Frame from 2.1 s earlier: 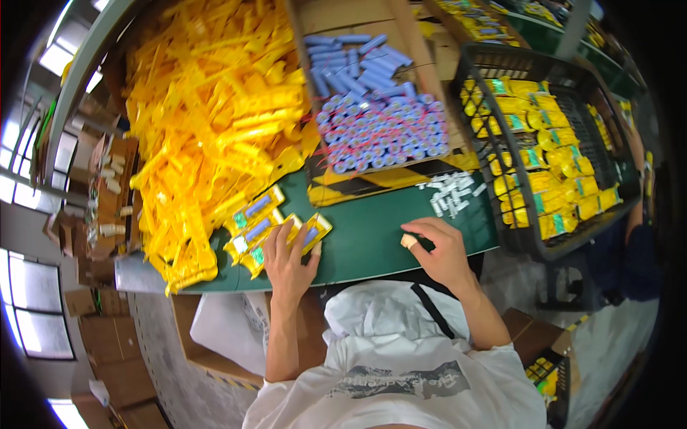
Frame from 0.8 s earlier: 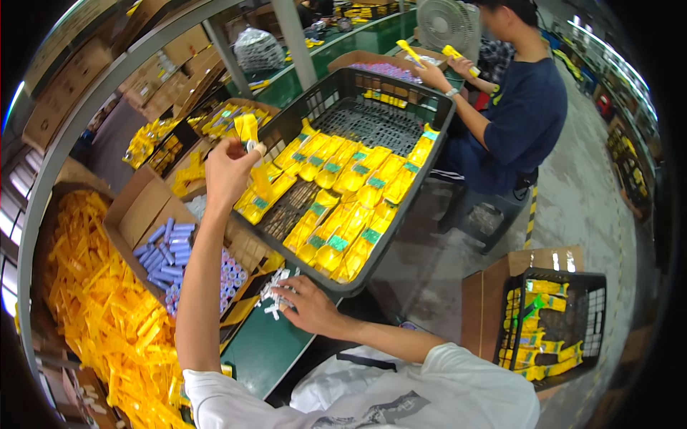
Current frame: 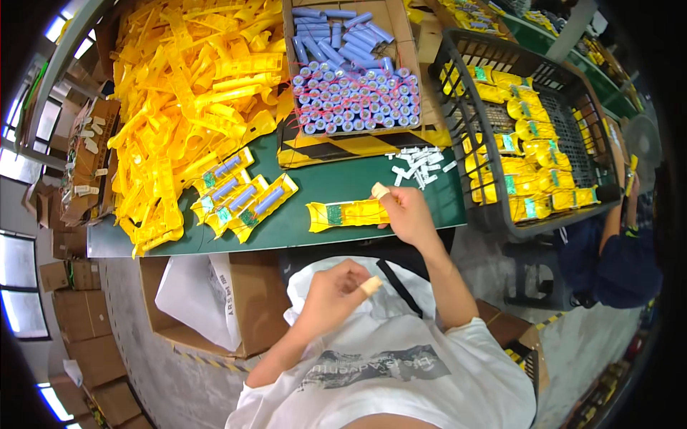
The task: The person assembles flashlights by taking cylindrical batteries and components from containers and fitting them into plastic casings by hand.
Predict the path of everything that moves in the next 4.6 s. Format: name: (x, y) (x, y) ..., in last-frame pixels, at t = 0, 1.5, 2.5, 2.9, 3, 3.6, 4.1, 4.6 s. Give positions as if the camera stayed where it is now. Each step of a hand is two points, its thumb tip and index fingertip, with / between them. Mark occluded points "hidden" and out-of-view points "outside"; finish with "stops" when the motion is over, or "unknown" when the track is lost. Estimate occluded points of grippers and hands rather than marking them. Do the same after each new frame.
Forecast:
yellow flashlight casing with circuit board: (349, 214) (353, 217) (341, 223) (339, 225) (338, 227) (347, 219) stops
left hand: (365, 275)/(362, 266) (341, 220)/(330, 226) (325, 226)/(322, 221) (322, 229)/(320, 224) (320, 230)/(317, 226) (331, 227)/(329, 224) stops
right hand: (377, 191)/(369, 203) (365, 223)/(362, 209) (353, 236)/(343, 215) (354, 238)/(342, 221) (352, 239)/(341, 223) (371, 64)/(376, 54) (376, 56)/(378, 37) (380, 41)/(392, 31)

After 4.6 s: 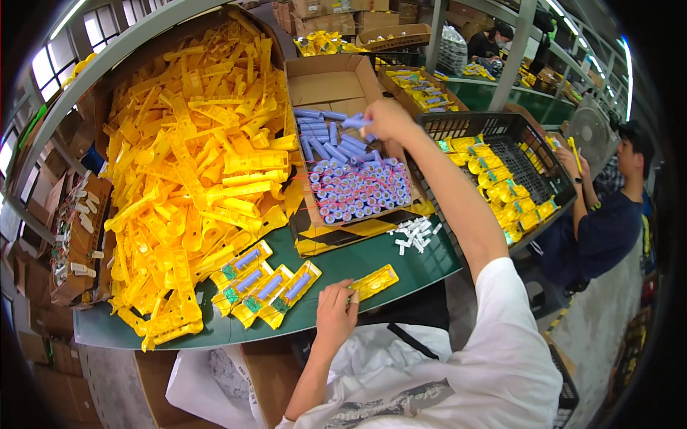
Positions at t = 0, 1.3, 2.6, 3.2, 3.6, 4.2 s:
blue cylindrical battery: (356, 123) (373, 286) stops
right hand: (366, 132)/(373, 121) (379, 291)/(368, 279) (380, 294)/(358, 289) (381, 295)/(357, 289) (379, 296)/(362, 290) (384, 297)/(370, 290)

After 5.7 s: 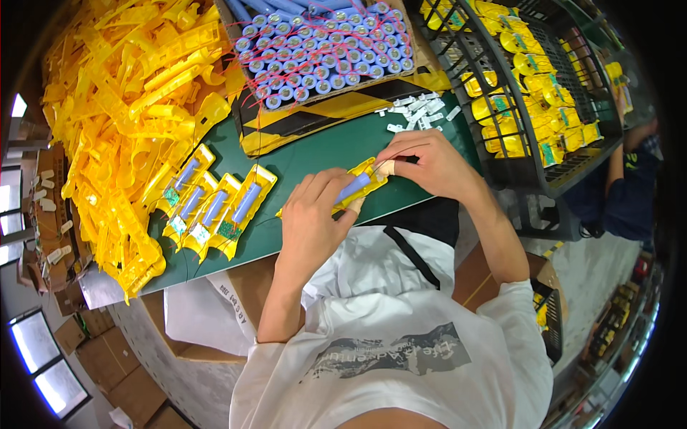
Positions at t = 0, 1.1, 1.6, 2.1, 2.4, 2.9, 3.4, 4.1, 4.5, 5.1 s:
yellow flashlight casing with circuit board: (346, 190) (366, 199) (524, 71) (561, 59) (563, 62) (565, 53) stops
blue cylindrical battery: (353, 188) (375, 197) (534, 82) (563, 64) (564, 63) (566, 61) stops
yellow casing with blue battery: (243, 210) (243, 210) (243, 210) (243, 210) (243, 210) (263, 224) (304, 161) (555, 61) (570, 53) (570, 53)
yellow casing with blue battery: (210, 216) (210, 216) (210, 216) (210, 216) (210, 216) (210, 216) (210, 216) (210, 216) (224, 240) (434, 185)
left hand: (355, 201)/(349, 179) (377, 220)/(388, 194) (540, 161)/(589, 146) (274, 246)/(267, 245) (255, 235)/(223, 234) (268, 244)/(244, 229) (285, 261)/(200, 245) (225, 231)/(188, 230) (233, 253)/(206, 244) (414, 200)/(421, 154)
right hand: (385, 167)/(379, 159) (409, 232)/(406, 194) (559, 129)/(571, 100) (557, 70)/(572, 68) (578, 70)/(581, 68) (347, 219)/(301, 182) (365, 174)/(341, 136) (549, 65)/(560, 55) (525, 29)/(517, 10) (450, 205)/(433, 154)

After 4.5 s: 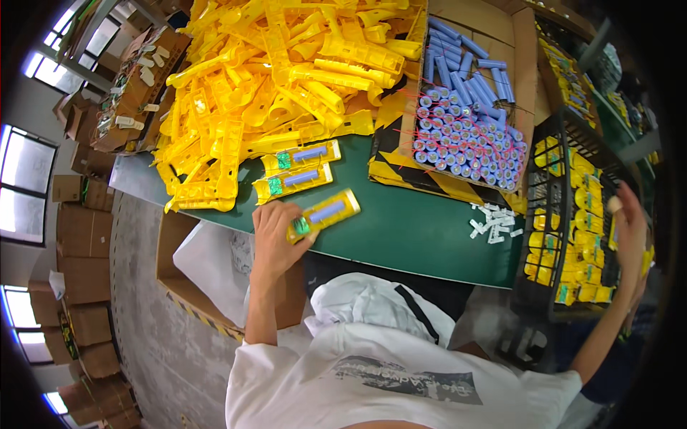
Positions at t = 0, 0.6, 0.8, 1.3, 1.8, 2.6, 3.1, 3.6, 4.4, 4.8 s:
yellow casing with blue battery: (322, 216) (492, 281) (618, 215) (631, 247) hidden hidden (637, 250) (637, 250) (637, 250) hidden
yellow casing with blue battery: (293, 182) (293, 182) (293, 182) (293, 182) (331, 211) (632, 221) (638, 262) hidden hidden hidden
yellow casing with blue battery: (302, 157) (302, 157) (302, 157) (302, 157) (302, 157) (302, 157) (302, 157) (319, 152) (518, 220) (647, 221)
left hand: (315, 228)/(304, 208) (474, 283)/(500, 259) (484, 264)/(504, 236) (319, 188)/(303, 159) (333, 226)/(330, 202) (484, 271)/(503, 246) (299, 181)/(285, 160) (301, 171)/(286, 142) (484, 228)/(508, 182) (422, 243)/(424, 210)
right hand: (611, 211)/(616, 192) (491, 300)/(502, 263) (606, 248)/(617, 237) (622, 250)/(632, 252) (639, 281)/(650, 266) (620, 249)/(630, 242) (627, 264)/(634, 269) unknown

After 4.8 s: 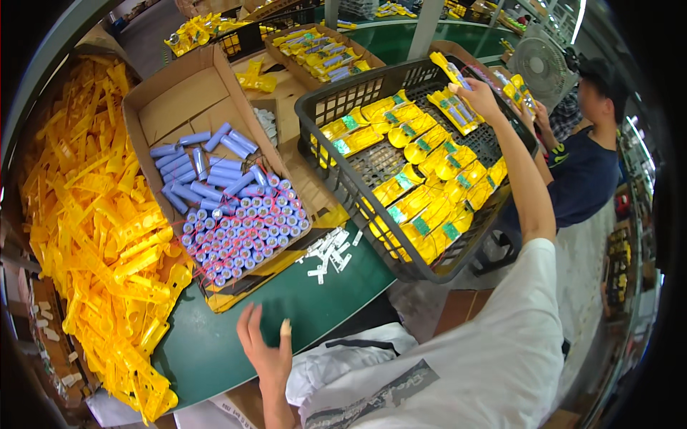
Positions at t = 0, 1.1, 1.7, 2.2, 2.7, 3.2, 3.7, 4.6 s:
yellow casing with blue battery: (453, 73) (360, 118) (442, 77) (464, 97) (475, 100) (475, 100) hidden hidden
yellow flashlight casing with circuit board: (411, 130) (411, 130) (411, 130) (411, 130) (411, 130) (420, 115) (276, 304) (275, 323)
left hand: (285, 325)/(259, 307) (335, 304)/(318, 289) (291, 339)/(284, 332) (270, 336)/(266, 335) (274, 335)/(270, 334) (273, 333)/(271, 333) (304, 348)/(271, 330) (275, 352)/(268, 333)
right hand: (448, 89)/(453, 91) (397, 122)/(350, 134) (438, 88)/(449, 82) (463, 105)/(472, 101) (412, 125)/(432, 119) (421, 102)/(434, 96) (290, 293)/(313, 263) (304, 321)/(280, 295)

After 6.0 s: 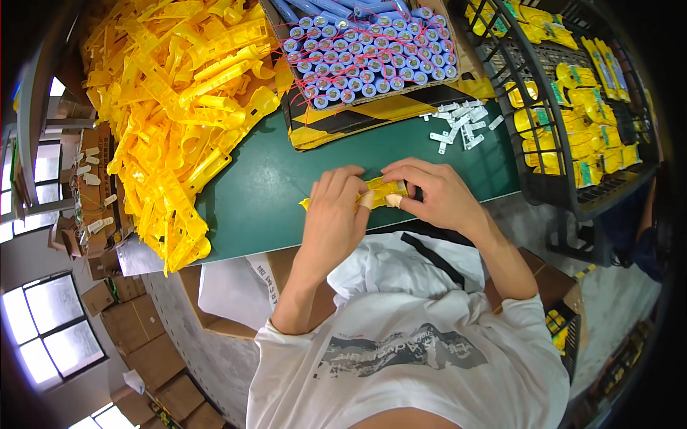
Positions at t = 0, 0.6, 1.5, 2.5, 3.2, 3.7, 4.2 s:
yellow flashlight casing with circuit board: (365, 194) (358, 197) (361, 189) (357, 185) (349, 191) stops
blue cylindrical battery: hidden hidden outside (370, 166) (364, 187) (368, 187) (372, 186)
left hand: (368, 201)/(364, 195) (345, 207)/(343, 204) (345, 202)/(340, 196) (346, 195)/(340, 188) (348, 200)/(343, 195) stops
right hand: (395, 201)/(389, 183) (398, 198)/(392, 182) outside (383, 174)/(369, 155) (382, 192)/(363, 180) stops

